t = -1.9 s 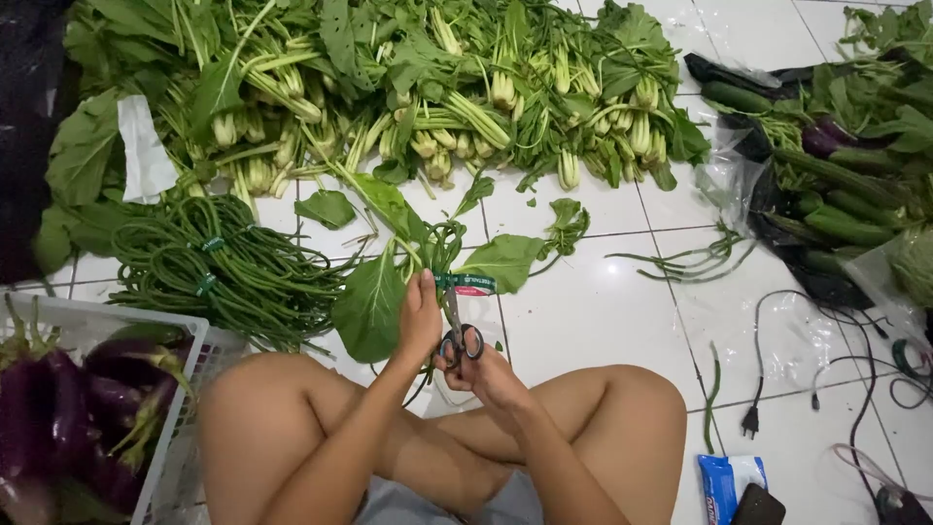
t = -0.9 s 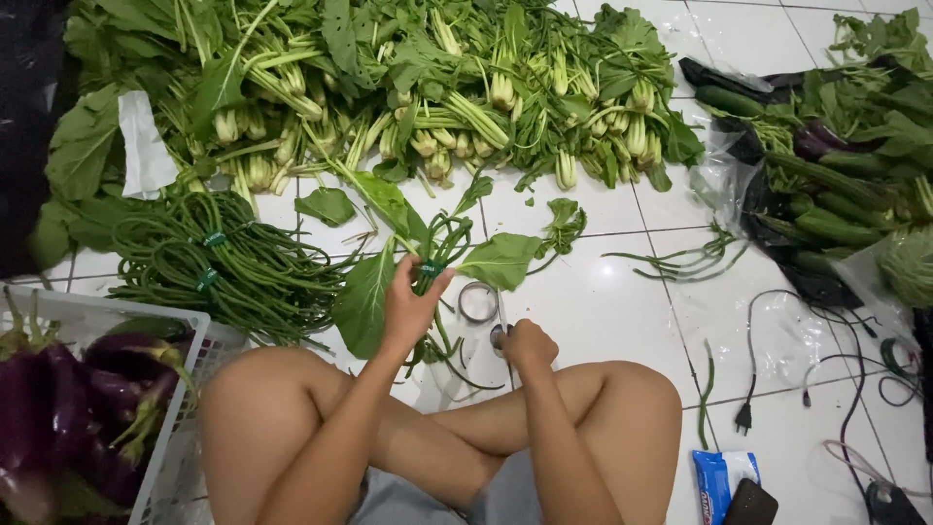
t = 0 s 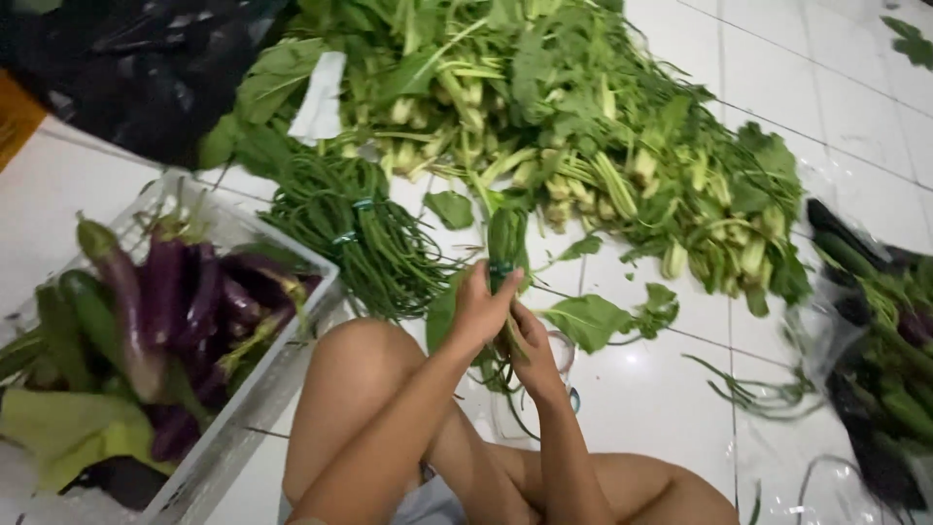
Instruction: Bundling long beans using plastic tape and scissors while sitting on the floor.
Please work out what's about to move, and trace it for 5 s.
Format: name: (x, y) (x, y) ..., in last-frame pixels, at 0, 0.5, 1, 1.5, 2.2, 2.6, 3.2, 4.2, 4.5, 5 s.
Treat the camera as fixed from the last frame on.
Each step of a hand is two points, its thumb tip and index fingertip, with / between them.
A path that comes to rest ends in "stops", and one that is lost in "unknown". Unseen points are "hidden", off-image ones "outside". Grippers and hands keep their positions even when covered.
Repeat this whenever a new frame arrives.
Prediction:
taped bundle of long beans: (503, 271) (372, 196) (366, 204) (379, 218) stops
untied bunch of long beans: hidden hidden hidden hidden hidden hidden hidden (669, 345) (647, 343) (652, 339)
left hand: (518, 272)/(505, 270) (510, 225)/(479, 198) (529, 244)/(513, 227) (555, 285)/(547, 275) (541, 348)/(532, 343) (572, 250)/(556, 241) (627, 178)/(640, 168) (666, 349)/(686, 342) (667, 225)/(667, 216) (667, 199)/(666, 183)
right hand: (508, 314)/(491, 306) (412, 234)/(418, 215) (346, 254)/(340, 215) (429, 286)/(431, 272) (596, 362)/(596, 354) (603, 352)/(599, 347) (597, 333)/(589, 325) (675, 342)/(664, 329) (662, 335)/(647, 324) (663, 331)/(651, 320)

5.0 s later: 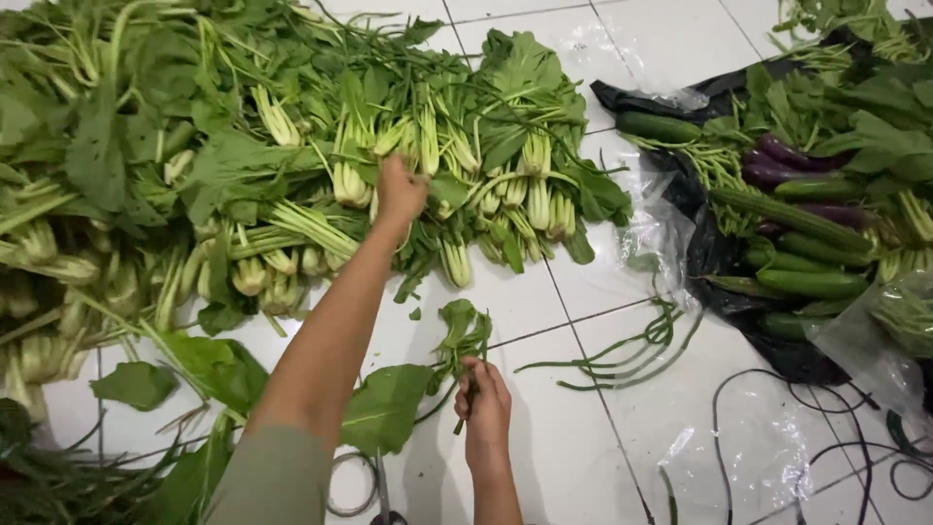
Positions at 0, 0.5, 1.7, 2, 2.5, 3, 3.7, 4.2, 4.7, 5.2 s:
untied bunch of long beans: (472, 386) (450, 412) (474, 391) (471, 384) (477, 383) (447, 429) outside outside outside outside
left hand: (421, 182)/(409, 161) (432, 498)/(439, 474) (465, 176)/(471, 154) (480, 139)/(482, 124) (468, 143)/(474, 136) (439, 445)/(436, 441) outside (195, 444)/(213, 443) outside outside
right hand: (481, 367)/(463, 360) (467, 380)/(448, 380) (475, 400)/(464, 379) (469, 396)/(458, 382) (484, 389)/(464, 375) (460, 387)/(443, 392) (381, 495)/(377, 513) outside outside outside

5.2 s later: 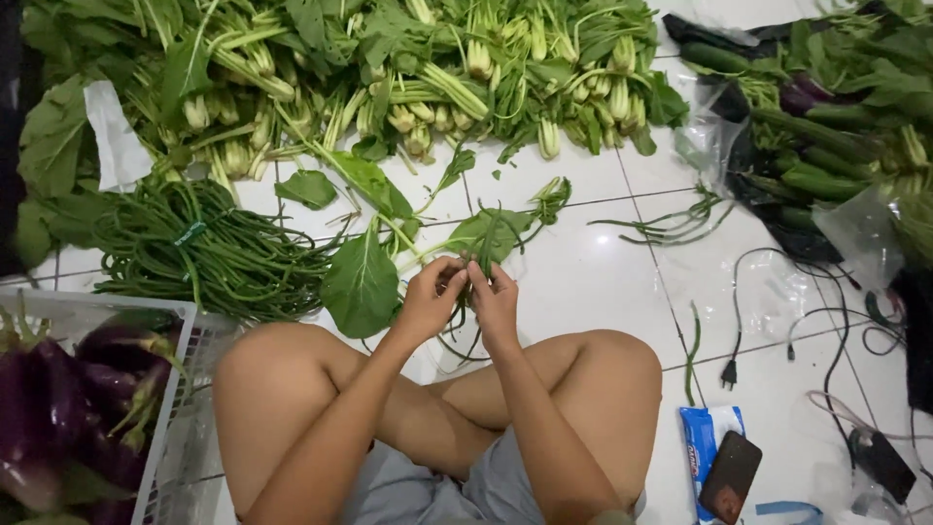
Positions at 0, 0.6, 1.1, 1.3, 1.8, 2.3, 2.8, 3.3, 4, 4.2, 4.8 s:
untied bunch of long beans: (480, 262) (453, 244) (482, 253) (465, 251) (455, 258) (444, 246) (433, 242) (429, 250) (453, 263) (451, 262) (448, 241)
left hand: (464, 272)/(468, 272) (409, 243)/(429, 250) (404, 236)/(420, 239) (419, 239)/(433, 244) (460, 263)/(455, 270) (421, 241)/(428, 251) (417, 234)/(425, 248) (424, 246)/(413, 246) (458, 266)/(447, 289) (458, 275)/(439, 288) (428, 245)/(422, 268)
right hand: (472, 260)/(465, 265) (475, 259)/(463, 260) (496, 268)/(473, 263) (469, 277)/(449, 273) (463, 269)/(456, 286) (468, 274)/(464, 298) (498, 283)/(489, 305) (434, 295)/(432, 288) (470, 287)/(481, 236) (466, 273)/(481, 231) (471, 277)/(474, 287)

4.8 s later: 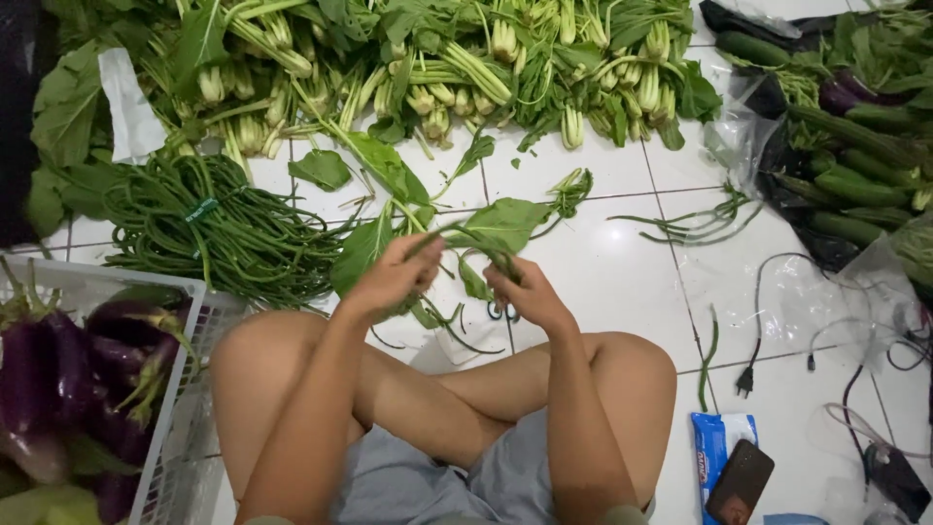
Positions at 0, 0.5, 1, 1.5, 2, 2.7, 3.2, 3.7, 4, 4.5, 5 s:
untied bunch of long beans: (464, 238) (489, 229) (474, 233) (471, 238) (458, 230) (451, 220) (439, 212) (476, 244) (477, 266) stops
left hand: (444, 241)/(437, 264) (449, 241)/(452, 261) (487, 274)/(460, 258) (483, 274)/(465, 259) (474, 265)/(459, 249) (460, 242)/(460, 260) (453, 231)/(441, 246) (477, 268)/(467, 266) (483, 287)/(472, 287) (486, 294)/(478, 293) (484, 296)/(477, 298)
right hand: (485, 274)/(487, 285) (561, 242)/(535, 266) (514, 244)/(491, 256) (538, 219)/(494, 229) (547, 237)/(560, 244) (589, 230)/(595, 229) (579, 200)/(570, 187) (521, 248)/(513, 251) (580, 234)/(578, 235) (639, 243)/(666, 238) (643, 244)/(661, 238)

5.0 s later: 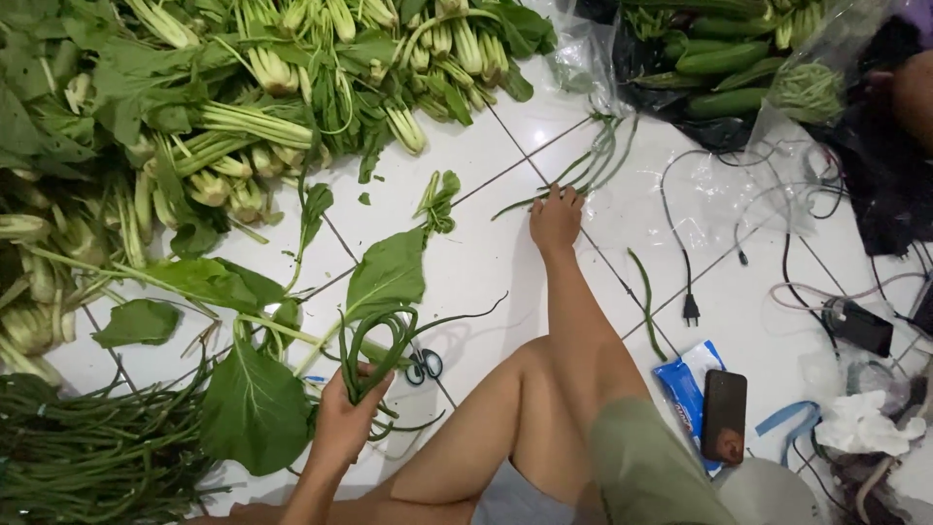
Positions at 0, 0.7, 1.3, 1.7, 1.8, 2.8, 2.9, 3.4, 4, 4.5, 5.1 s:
untied bunch of long beans: (372, 350) (377, 356) (373, 360) (340, 345) (325, 346) (351, 366) (351, 366) (349, 371) (344, 380) (352, 378) (359, 350)
few loose long beans: (580, 172) (576, 178) (552, 177) (513, 194) (488, 215) (482, 209) (482, 209) (483, 206) (488, 203) (490, 204) (506, 191)
left hand: (387, 379)/(381, 383) (392, 383)/(387, 386) (390, 383)/(382, 384) (362, 377)/(354, 374) (352, 375)/(345, 374) (371, 391)/(362, 394) (370, 392)/(360, 394) (369, 397)/(358, 397) (361, 402)/(353, 405) (364, 402)/(355, 401) (372, 377)/(368, 376)
right hand: (540, 201)/(555, 186) (542, 199)/(549, 200) (512, 220)/(511, 211) (443, 260)/(440, 260) (410, 291)/(398, 283) (535, 132)/(553, 103) (532, 131)/(550, 103) (556, 134)/(563, 117) (556, 121)/(573, 112) (569, 144)/(577, 127) (546, 179)/(547, 174)

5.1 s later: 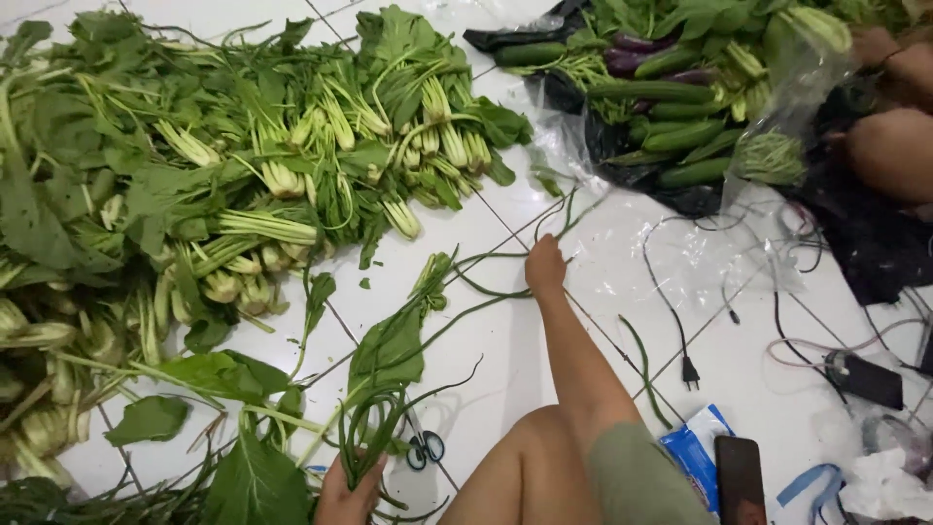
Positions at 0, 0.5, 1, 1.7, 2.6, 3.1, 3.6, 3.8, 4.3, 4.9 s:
untied bunch of long beans: (367, 435) (358, 434) (275, 474) (203, 511) (286, 479) (320, 521) (343, 520) (347, 514) (340, 524) (349, 490)
few loose long beans: (503, 270) (486, 292) (410, 376) outside outside stops
left hand: (380, 463)/(376, 461) (374, 461)/(372, 462) (305, 493)/(303, 502) (231, 523)/(249, 517) (314, 482)/(327, 490) (345, 512)/outside outside/(377, 495) (392, 518)/(372, 478) outside outside
right hand: (540, 255)/(541, 250) (496, 294)/(495, 291) (387, 413)/(390, 403) (374, 367)/(357, 382) (429, 409)/(441, 368) (370, 489)/(347, 492) (368, 522)/outside (368, 524)/outside outside/(354, 424) (374, 463)/(373, 458)

